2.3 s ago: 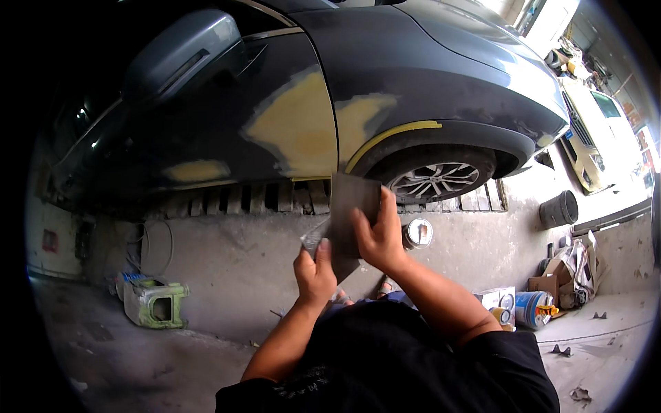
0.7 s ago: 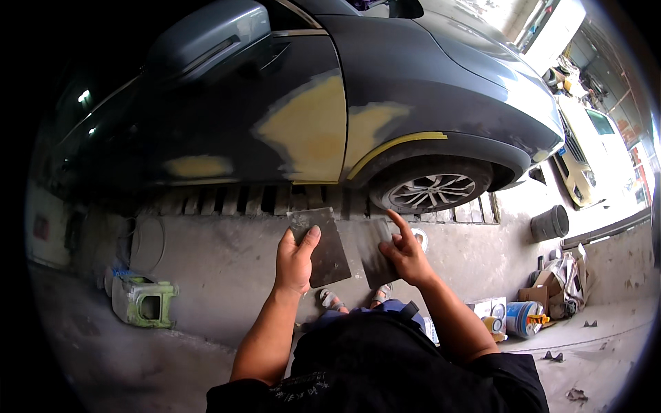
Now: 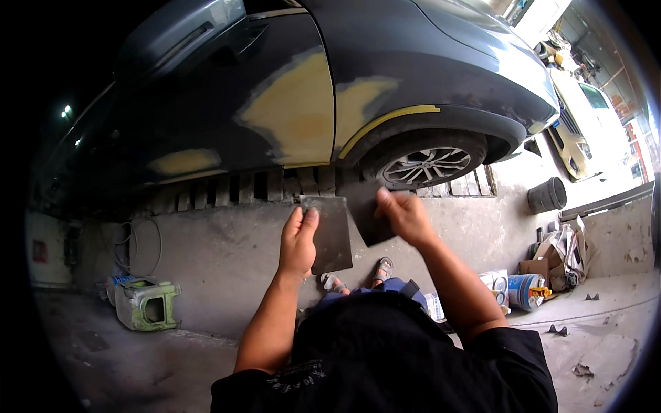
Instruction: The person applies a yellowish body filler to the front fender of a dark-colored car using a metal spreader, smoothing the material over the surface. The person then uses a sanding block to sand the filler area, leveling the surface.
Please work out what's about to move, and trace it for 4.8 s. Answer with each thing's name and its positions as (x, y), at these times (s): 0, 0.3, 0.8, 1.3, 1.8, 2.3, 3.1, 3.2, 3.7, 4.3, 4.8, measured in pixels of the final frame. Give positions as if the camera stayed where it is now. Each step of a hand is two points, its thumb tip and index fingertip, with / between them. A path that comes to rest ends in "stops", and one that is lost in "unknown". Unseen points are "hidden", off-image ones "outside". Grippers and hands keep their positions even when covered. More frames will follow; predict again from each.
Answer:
metal filler spreader: (326, 234) (330, 231) (322, 228) (333, 239) (294, 230) (361, 254) (402, 240) (405, 240) (410, 234) (366, 219) (393, 218)
dark metal filler spreader: (370, 213) (358, 216) (356, 195) (331, 179) (369, 225) (395, 233) (433, 206) (432, 204) (426, 174) (424, 208) (421, 193)
left hand: (314, 212)/(321, 212) (308, 208)/(321, 208) (301, 207)/(302, 203) (327, 216)/(328, 220) (280, 206)/(281, 219) (375, 221)/(373, 209) (411, 207)/(405, 213) (414, 206)/(408, 213) (423, 199)/(415, 205) (368, 181)/(370, 187) (390, 187)/(385, 186)
right hand: (376, 196)/(379, 214) (346, 204)/(358, 197) (341, 221)/(362, 191) (339, 202)/(340, 193) (373, 219)/(379, 224) (393, 230)/(398, 224) (432, 199)/(430, 196) (433, 196)/(432, 193) (430, 162)/(433, 168) (427, 201)/(425, 197) (428, 190)/(423, 163)

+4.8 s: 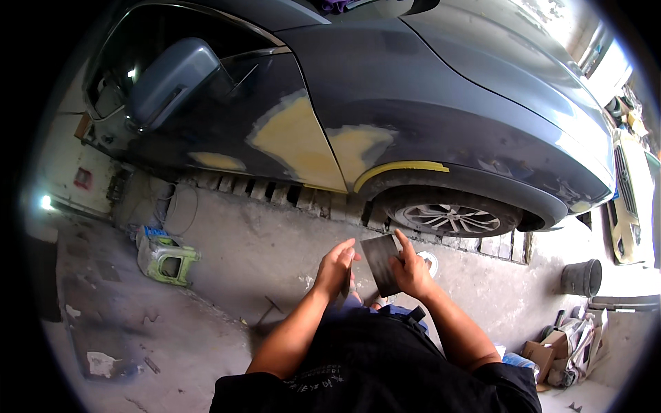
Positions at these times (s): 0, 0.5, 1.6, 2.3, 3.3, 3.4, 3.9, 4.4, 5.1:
metal filler spreader: (347, 279) (340, 264) (398, 263) (411, 239) (379, 240) (384, 241) (382, 250) (379, 239) (377, 235)
dark metal filler spreader: (383, 264) (369, 250) (431, 252) (419, 266) (387, 256) (389, 258) (391, 244) (383, 254) (379, 253)
left hand: (352, 249)/(355, 244) (353, 234)/(351, 244) (405, 239)/(403, 246) (406, 219)/(402, 211) (356, 218)/(386, 215) (353, 222)/(389, 218) (360, 227)/(397, 222) (346, 225)/(390, 215) (342, 221)/(390, 213)
right hand: (392, 263)/(399, 232) (375, 243)/(381, 241) (437, 249)/(444, 234) (420, 249)/(427, 253) (395, 266)/(393, 246) (395, 261)/(390, 239) (401, 245)/(397, 220) (391, 263)/(384, 238) (386, 264)/(378, 235)

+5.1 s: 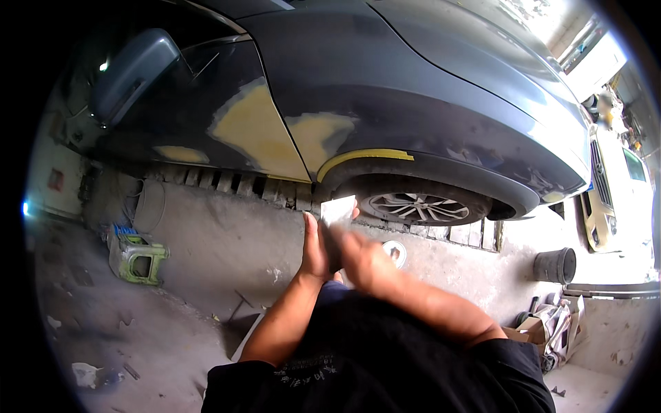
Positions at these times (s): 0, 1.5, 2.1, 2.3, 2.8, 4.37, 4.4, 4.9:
metal filler spreader: (337, 227) (340, 228) (335, 230) (334, 231) (341, 226) (347, 271) (347, 273) (310, 256)
dark metal filler spreader: (339, 246) (340, 221) (332, 229) (334, 225) (337, 247) (389, 238) (389, 239) (382, 270)
left hand: (299, 213)/(350, 203) (309, 210)/(351, 199) (307, 216)/(349, 207) (309, 219)/(347, 209) (311, 216)/(355, 210) (344, 233)/(348, 254) (354, 236)/(355, 252) (318, 226)/(319, 229)
right hand: (346, 257)/(337, 227) (353, 232)/(349, 199) (343, 241)/(336, 211) (348, 234)/(343, 200) (344, 256)/(341, 225) (387, 233)/(390, 211) (387, 234)/(389, 211) (378, 268)/(374, 246)

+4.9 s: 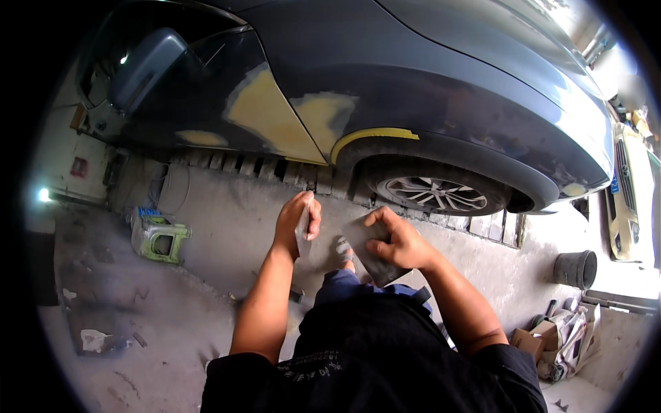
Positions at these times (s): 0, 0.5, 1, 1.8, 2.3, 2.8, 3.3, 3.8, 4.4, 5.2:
metal filler spreader: (304, 229) (297, 278) (281, 278) (283, 241) (284, 244) (279, 230) (282, 226) (279, 228) (299, 226) (304, 232)
dark metal filler spreader: (376, 249) (347, 256) (311, 271) (350, 240) (335, 254) (375, 261) (312, 276) (332, 260) (335, 254) (328, 262)
left hand: (313, 200)/(314, 204) (315, 237)/(317, 241) (279, 245)/(283, 254) (271, 227)/(282, 229) (273, 233)/(277, 217) (256, 217)/(266, 192) (256, 214)/(291, 197) (256, 216)/(291, 201) (266, 230)/(301, 216) (295, 258)/(310, 247)
right hand: (372, 246)/(369, 224) (348, 228)/(353, 216) (307, 253)/(313, 248) (352, 228)/(359, 208) (333, 240)/(342, 222) (400, 244)/(355, 232) (309, 272)/(320, 246) (329, 258)/(339, 241) (331, 245)/(343, 225) (327, 256)/(342, 233)

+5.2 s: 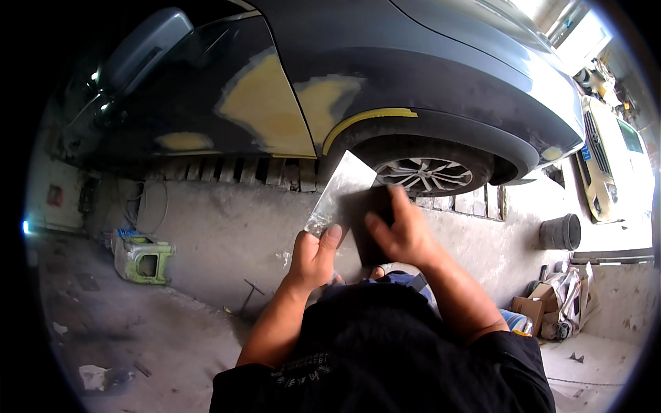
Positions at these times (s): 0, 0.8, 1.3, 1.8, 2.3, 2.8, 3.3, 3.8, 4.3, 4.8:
metal filler spreader: (339, 198) (340, 191) (338, 193) (335, 191) (334, 185) (343, 189) (356, 191) (359, 190) (337, 193) (332, 202)
dark metal filler spreader: (368, 225) (365, 225) (372, 216) (369, 210) (363, 210) (351, 220) (344, 220) (347, 218) (360, 212) (366, 199)
left hand: (335, 225)/(344, 215) (332, 223)/(340, 211) (330, 222)/(332, 196) (329, 219)/(329, 189) (324, 211)/(326, 184) (329, 213)/(330, 186) (335, 217)/(341, 206) (338, 217)/(345, 210) (322, 209)/(329, 185) (329, 219)/(337, 194)
right hand: (367, 219)/(378, 194) (367, 219)/(375, 193) (369, 209)/(380, 185) (366, 206)/(374, 180) (361, 205)/(369, 178) (353, 217)/(358, 187) (351, 221)/(349, 194) (352, 220)/(353, 189) (362, 205)/(368, 185) (362, 192)/(369, 166)

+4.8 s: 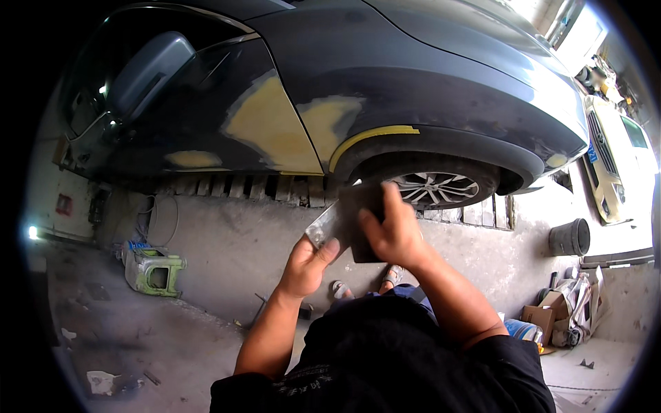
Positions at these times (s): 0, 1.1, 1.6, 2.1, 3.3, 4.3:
metal filler spreader: (333, 225) (330, 220) (332, 216) (334, 213) (319, 209) (350, 211)
dark metal filler spreader: (365, 222) (365, 234) (359, 242) (356, 244) (393, 196) (373, 238)
left hand: (330, 241)/(338, 217) (324, 230)/(329, 211) (320, 230)/(316, 211) (323, 227)/(320, 207) (299, 218)/(302, 196) (334, 230)/(330, 223)
right hand: (361, 216)/(367, 190) (369, 226)/(378, 199) (360, 237)/(365, 212) (355, 237)/(363, 211) (394, 193)/(401, 172) (365, 216)/(373, 219)

